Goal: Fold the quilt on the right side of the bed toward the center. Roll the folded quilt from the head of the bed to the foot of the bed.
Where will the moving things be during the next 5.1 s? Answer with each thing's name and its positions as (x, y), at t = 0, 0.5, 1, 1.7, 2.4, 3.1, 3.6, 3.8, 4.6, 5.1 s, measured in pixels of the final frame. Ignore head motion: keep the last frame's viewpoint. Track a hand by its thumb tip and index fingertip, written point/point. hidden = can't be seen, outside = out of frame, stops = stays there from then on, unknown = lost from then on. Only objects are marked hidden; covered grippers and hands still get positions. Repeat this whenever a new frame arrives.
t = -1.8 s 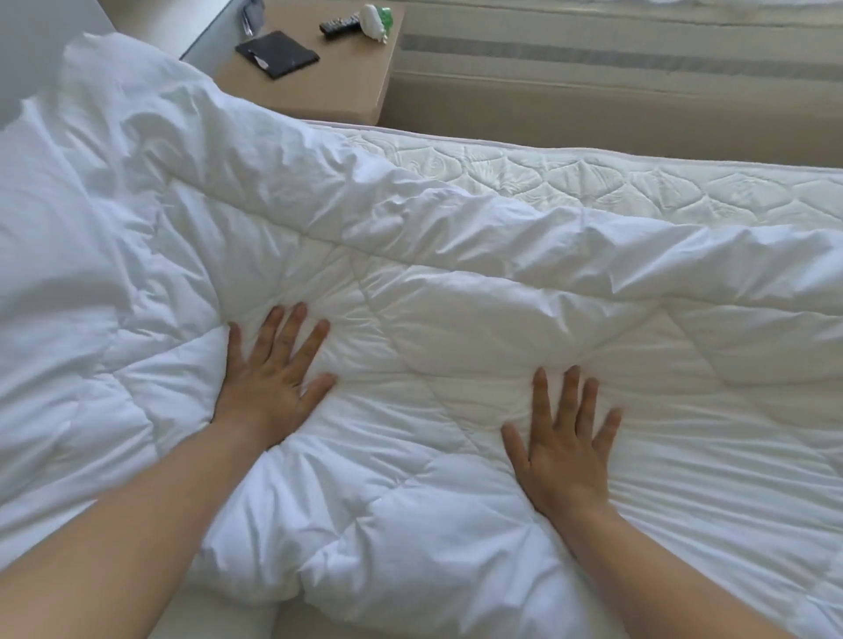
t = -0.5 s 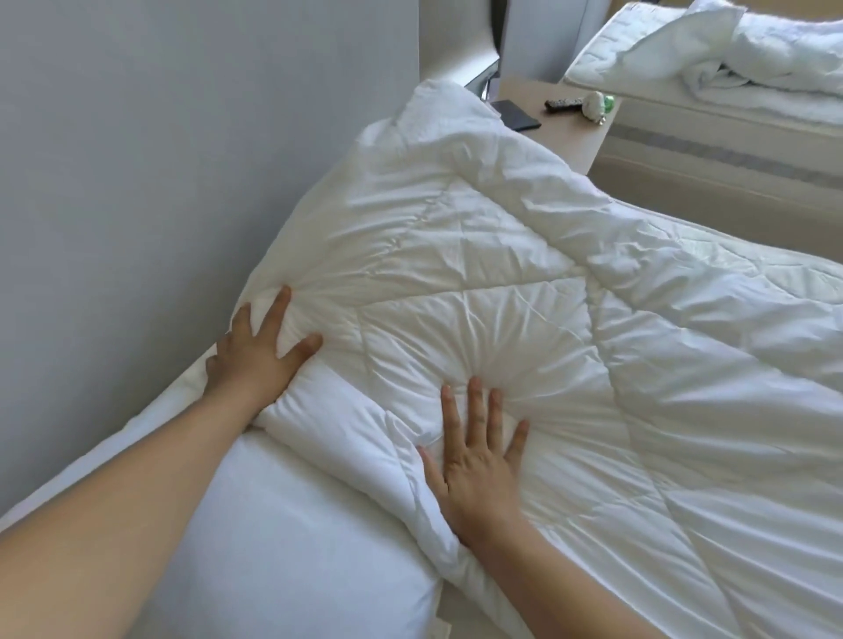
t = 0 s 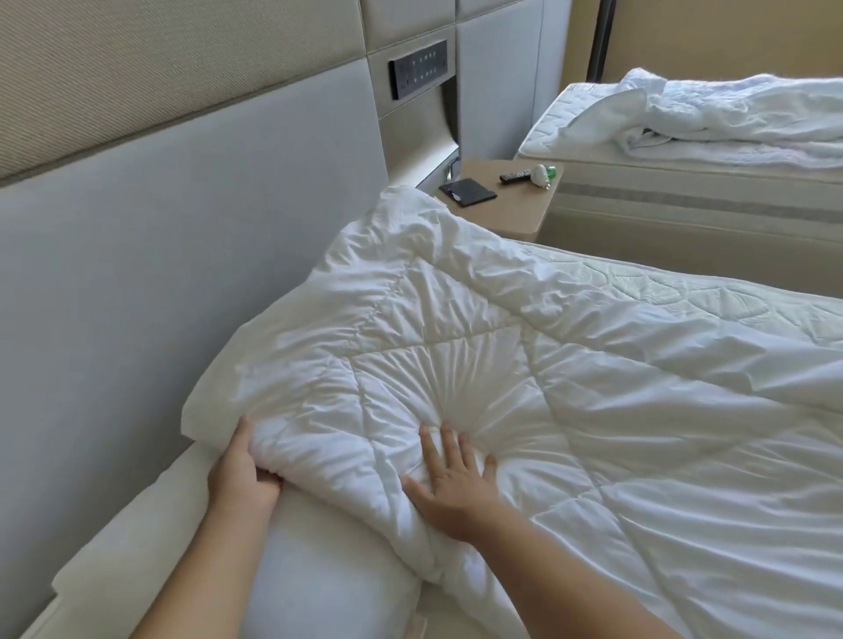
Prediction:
white quilt: (593, 422) (531, 421) (583, 401) outside outside outside outside outside outside outside
left hand: (263, 411)/(269, 417) (267, 413)/(304, 416) (321, 304)/(327, 295) outside outside outside outside outside (811, 514)/(775, 444) (743, 493)/(715, 433)
right hand: (403, 475)/(425, 425) (404, 481)/(426, 426) (433, 400)/(463, 342) outside outside outside outside outside outside outside

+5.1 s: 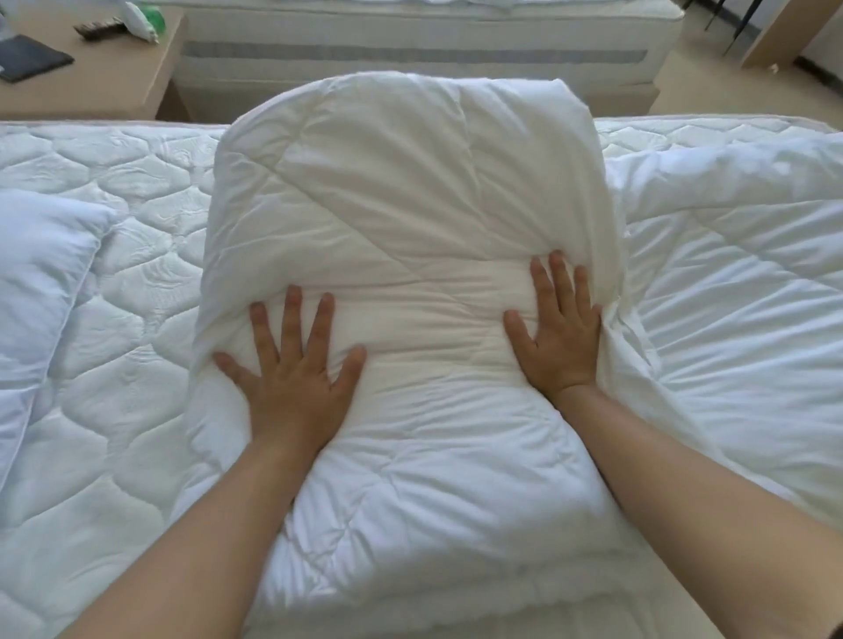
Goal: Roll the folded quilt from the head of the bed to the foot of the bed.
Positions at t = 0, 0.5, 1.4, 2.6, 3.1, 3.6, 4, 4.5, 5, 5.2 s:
white quilt: (474, 343) (462, 343) (482, 362) (477, 348) (456, 332) (452, 351) (452, 330) (608, 285) stops
left hand: (358, 346)/(325, 293) (361, 333)/(327, 286) (412, 205)/(385, 169) (509, 265)/(485, 218) (304, 441)/(249, 396) (294, 437)/(245, 400) (300, 442)/(248, 396) outside unknown
right hand: (508, 310)/(535, 263) (504, 301)/(528, 259) (554, 389)/(563, 343) (546, 384)/(554, 329) (543, 383)/(551, 328) (539, 383)/(550, 330) (537, 382)/(543, 332) outside unknown

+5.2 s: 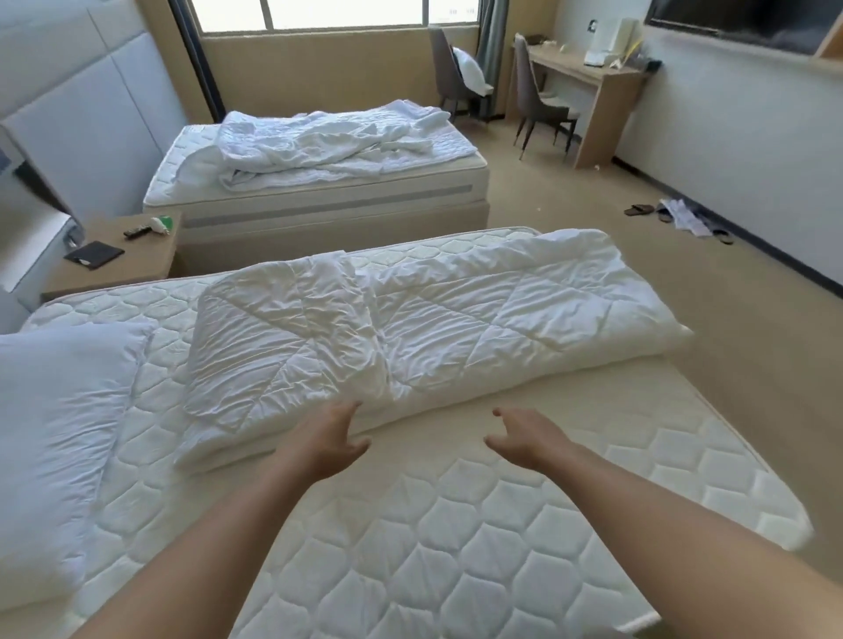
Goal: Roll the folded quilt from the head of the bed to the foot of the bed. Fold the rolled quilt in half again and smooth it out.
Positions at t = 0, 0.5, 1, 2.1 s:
left hand: (371, 438)/(359, 397) (766, 384)/(736, 350) (839, 333)/(817, 308) (727, 225)/(697, 222)
right hand: (487, 435)/(495, 407) outside outside (727, 211)/(704, 206)

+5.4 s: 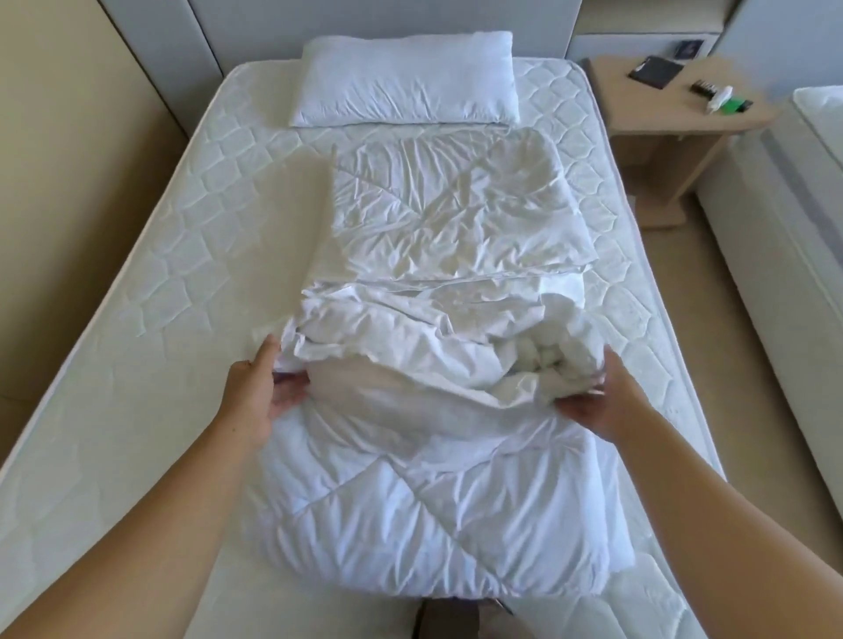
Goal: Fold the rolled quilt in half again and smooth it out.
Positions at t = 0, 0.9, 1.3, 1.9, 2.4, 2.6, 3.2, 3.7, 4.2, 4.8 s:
white quilt: (441, 356) (441, 311) (439, 338) (437, 343) (426, 372) (420, 382) (425, 378) (420, 412) outside hidden
left hand: (282, 337)/(296, 355) (395, 329)/(372, 297) (404, 331)/(379, 303) (426, 401)/(415, 366) (299, 437)/(273, 408) (398, 468)/(392, 427) (307, 480)/(278, 483) (293, 496)/(285, 498) outside unknown
right hand: (572, 347)/(566, 366) (490, 338)/(510, 307) (498, 334)/(513, 303) (433, 399)/(434, 358) (524, 404)/(556, 377) (432, 484)/(446, 438) (534, 492)/(601, 476) (552, 524)/(564, 523) outside unknown

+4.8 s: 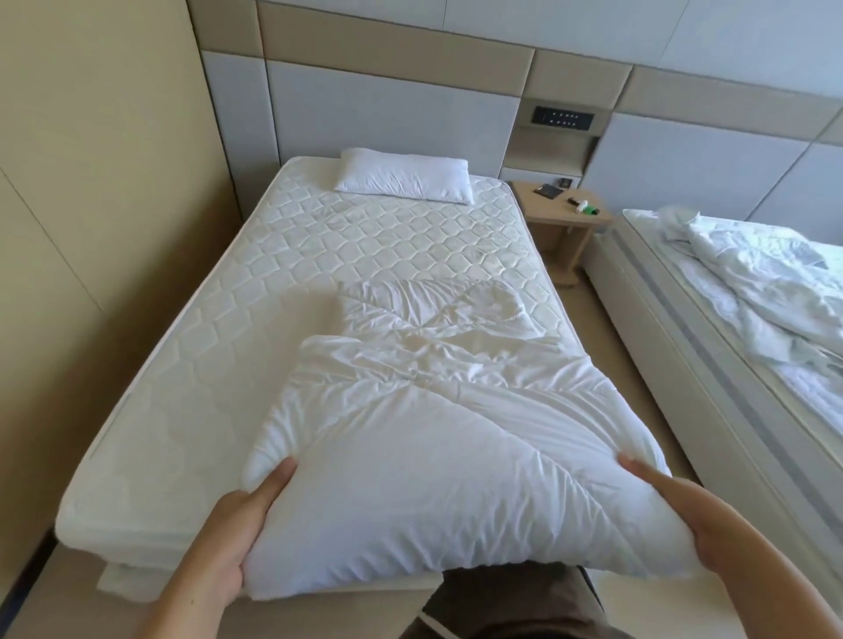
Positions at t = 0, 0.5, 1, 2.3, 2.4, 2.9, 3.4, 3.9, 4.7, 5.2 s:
white quilt: (454, 428) (430, 464) (456, 483) (455, 344) (450, 341) (434, 324) (423, 327) (431, 334) (428, 340) (421, 345)
left hand: (293, 459)/(290, 495) (276, 520)/(269, 554) (299, 552)/(276, 582) (369, 323)/(322, 298) (370, 314)/(326, 291) (370, 284)/(339, 275) (374, 294)/(347, 295) (366, 285)/(337, 287) (340, 311)/(332, 340) (334, 321)/(303, 365)
right hand: (606, 469)/(617, 497) (569, 522)/(589, 547) (599, 556)/(605, 574) (521, 314)/(558, 306) (519, 307)/(549, 304) (480, 281)/(511, 287) (469, 296)/(500, 305) (476, 295)/(503, 303) (503, 300)/(510, 326) (511, 300)/(504, 318)

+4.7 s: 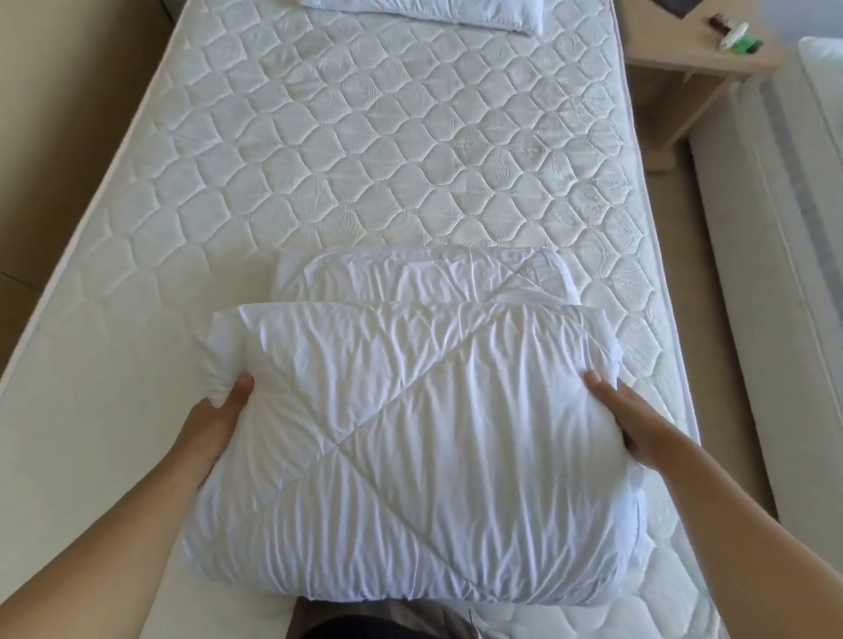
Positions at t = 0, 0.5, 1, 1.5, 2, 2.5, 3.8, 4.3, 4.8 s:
white quilt: (419, 428) (404, 437) (411, 436) (406, 434) (403, 443) (416, 451) (423, 349) (430, 352) (433, 342)
left hand: (249, 370)/(255, 392) (247, 377)/(216, 423) (245, 380)/(222, 420) (247, 372)/(220, 411) (237, 410)/(221, 410) (260, 446)/(242, 427) (297, 257)/(287, 305) (306, 273)/(295, 309) (397, 325)/(390, 285)
right hand: (579, 371)/(577, 376) (599, 384)/(571, 391) (592, 347)/(557, 347) (538, 375)/(556, 347) (559, 408)/(552, 403) (579, 399)/(595, 405) (544, 261)/(559, 280) (541, 265)/(561, 287) (465, 317)/(493, 273)

